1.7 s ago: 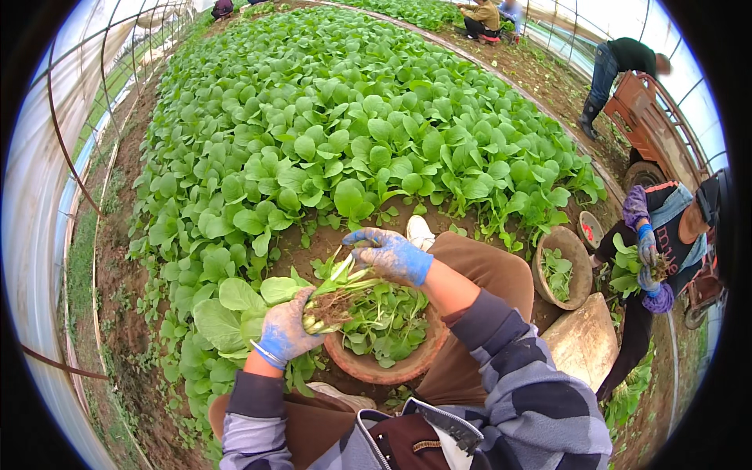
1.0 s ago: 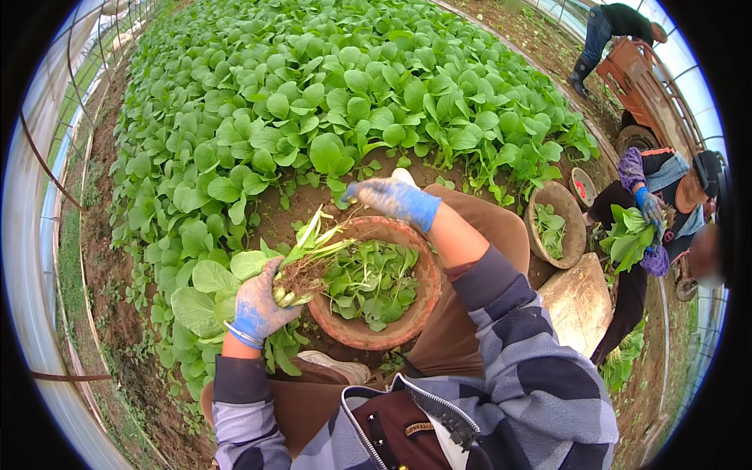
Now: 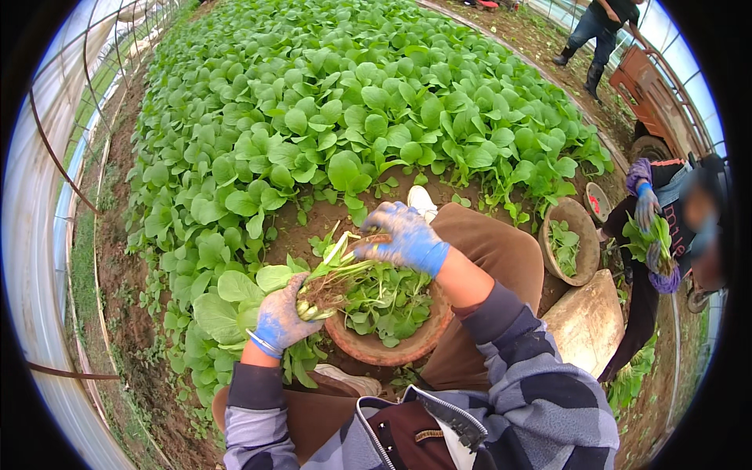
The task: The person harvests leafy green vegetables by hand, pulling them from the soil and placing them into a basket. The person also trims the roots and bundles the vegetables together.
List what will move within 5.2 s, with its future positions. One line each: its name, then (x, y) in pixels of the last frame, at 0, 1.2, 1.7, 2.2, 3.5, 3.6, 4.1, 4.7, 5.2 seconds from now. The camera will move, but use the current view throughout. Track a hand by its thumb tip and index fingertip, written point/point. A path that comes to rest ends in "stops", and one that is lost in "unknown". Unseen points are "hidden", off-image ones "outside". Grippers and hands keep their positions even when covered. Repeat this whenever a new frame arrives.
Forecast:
large bunch of leafy greens with muddy roots: (282, 300) (339, 317) (360, 265) (366, 251) (455, 194) (498, 174) (610, 209) (626, 243) (627, 246)
left hand: (325, 318)/(308, 275) (327, 296)/(339, 266) (341, 234)/(337, 214) (348, 214)/(342, 194) (411, 124)/(421, 121) (451, 101)/(459, 100) (597, 144)/(595, 140) (636, 209)/(633, 192) (639, 217)/(634, 193)
right hand: (366, 243)/(373, 231) (396, 195)/(367, 192) (366, 237)/(376, 214) (367, 227)/(367, 191) (590, 125)/(586, 116) (618, 171)/(616, 161) (479, 361)/(473, 369) (461, 392)/(459, 392) (457, 389)/(454, 393)

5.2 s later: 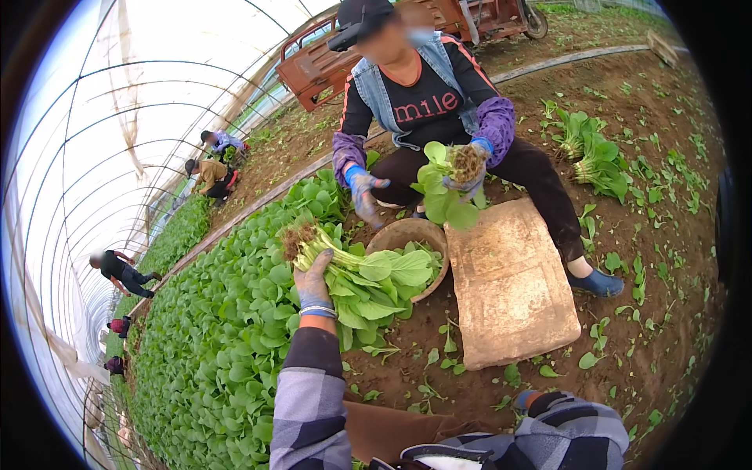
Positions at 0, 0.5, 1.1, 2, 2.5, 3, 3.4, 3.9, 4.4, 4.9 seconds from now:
large bunch of leafy greens with muddy roots: (358, 276) (386, 270) (403, 258) (484, 236) stops
bunch of leafy greens with pale stems: hidden hidden hidden hidden hidden hidden outside (263, 439) (254, 443) outside
left hand: (331, 254)/(315, 245) (355, 239)/(335, 226) (400, 250)/(363, 215) outside outside outside outside outside outside outside
right hand: (512, 407)/(518, 407) (518, 407)/(522, 406) (515, 415)/(516, 412) (372, 329)/(382, 335) (314, 469)/outside outside (336, 458)/(335, 456) (313, 414)/(312, 410) (315, 419)/(316, 416) (325, 460)/(327, 457)

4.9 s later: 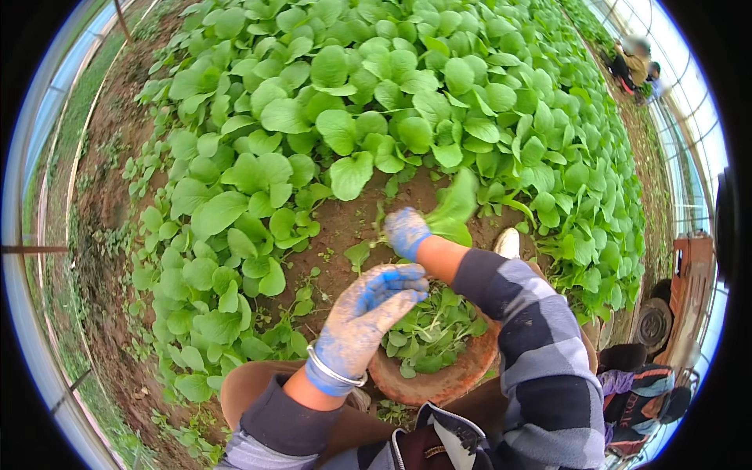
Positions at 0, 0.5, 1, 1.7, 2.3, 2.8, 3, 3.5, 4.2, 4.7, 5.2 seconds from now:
bunch of leafy greens with pale stems: (449, 214) (380, 151) (381, 158) (426, 153) (444, 187) outside hidden hidden hidden hidden hidden
left hand: (411, 298)/(417, 271) (362, 301)/(374, 271) (348, 309)/(363, 278) (358, 316)/(370, 285) (364, 322)/(379, 295) (359, 313)/(347, 272) (418, 349)/(407, 288) (451, 391)/(455, 355) (433, 376)/(436, 344) (430, 380)/(435, 345) (427, 372)/(432, 343)
right hand: (393, 235)/(395, 232) (357, 160)/(361, 154) (365, 183)/(368, 181) (399, 166)/(403, 159) (416, 227)/(417, 226) (458, 264)/(429, 246) (466, 312)/(438, 290) (525, 342)/(499, 309) (501, 346)/(530, 306) (511, 337)/(509, 307) (514, 340)/(525, 303)

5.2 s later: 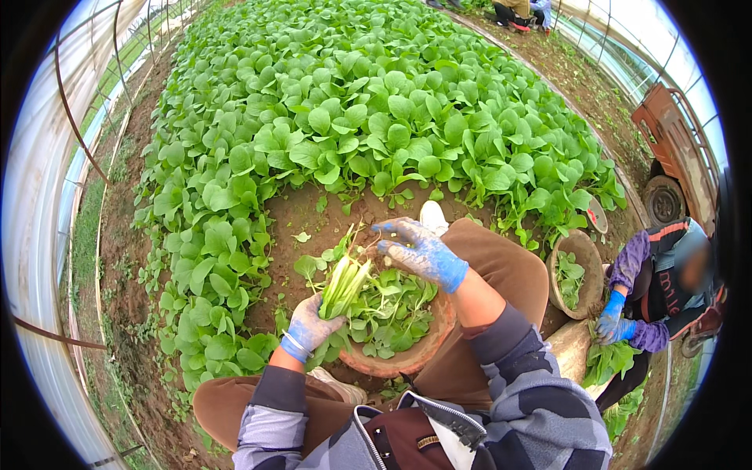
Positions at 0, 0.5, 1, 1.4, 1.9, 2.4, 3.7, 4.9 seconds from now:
bunch of leafy greens with pale stems: (337, 302) (336, 302) (333, 302) (335, 305) (330, 304) (344, 313) (352, 320) (351, 312)
left hand: (346, 319)/(344, 296) (344, 322)/(341, 296) (342, 319)/(343, 296) (345, 319)/(344, 295) (343, 315)/(342, 290) (356, 322)/(358, 296) (319, 279)/(331, 266) (329, 284)/(335, 268)
right hand: (382, 259)/(379, 230) (397, 244)/(389, 232) (383, 250)/(378, 229) (376, 263)/(374, 256) (370, 251)/(358, 241) (365, 284)/(353, 272) (342, 298)/(329, 291) (346, 294)/(349, 287)

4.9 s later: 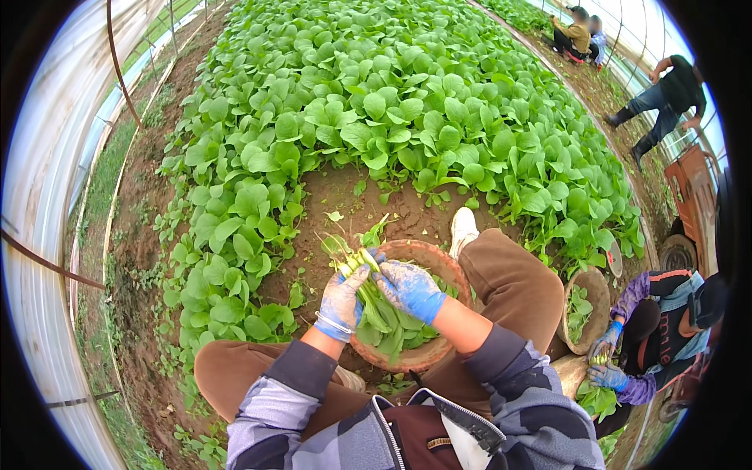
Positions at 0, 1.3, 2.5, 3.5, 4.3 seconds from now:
bunch of leafy greens with pale stems: (378, 300) (188, 254) (182, 273) (184, 274) (192, 270)
left hand: (365, 267)/(372, 253) (168, 235)/(173, 230) (160, 251)/(163, 243) (163, 252)/(168, 244) (173, 247)/(179, 240)
right hand: (377, 281)/(380, 274) (277, 266)/(274, 258) (272, 285)/(270, 278) (291, 274)/(292, 270) (290, 263)/(293, 263)

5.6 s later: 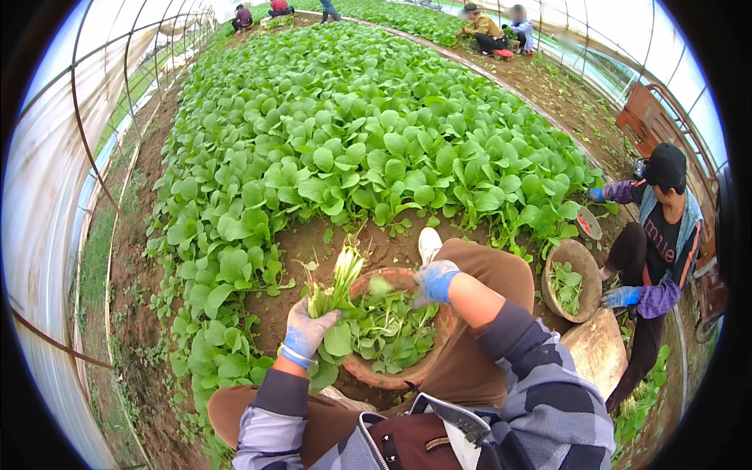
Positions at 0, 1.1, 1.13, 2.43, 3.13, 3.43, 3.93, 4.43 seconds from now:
bunch of leafy greens with pale stems: (329, 320) (325, 320) (325, 321) (336, 328) (184, 337) (171, 352) (184, 339) (186, 349)
small leafy green plant: hidden hidden hidden hidden (277, 365) (277, 365) (277, 373) (265, 335)
left hand: (339, 313)/(333, 297) (336, 322)/(332, 305) (335, 322)/(331, 305) (323, 296)/(323, 289) (162, 315)/(164, 311) (142, 332)/(145, 332) (161, 320)/(164, 321) (165, 327)/(166, 327)
right hand: (404, 285)/(398, 278) (375, 252)/(370, 253) (381, 242)/(374, 245) (326, 321)/(320, 312) (306, 327)/(305, 332) (300, 358)/(305, 372) (290, 370)/(288, 380) (285, 345)/(282, 356)

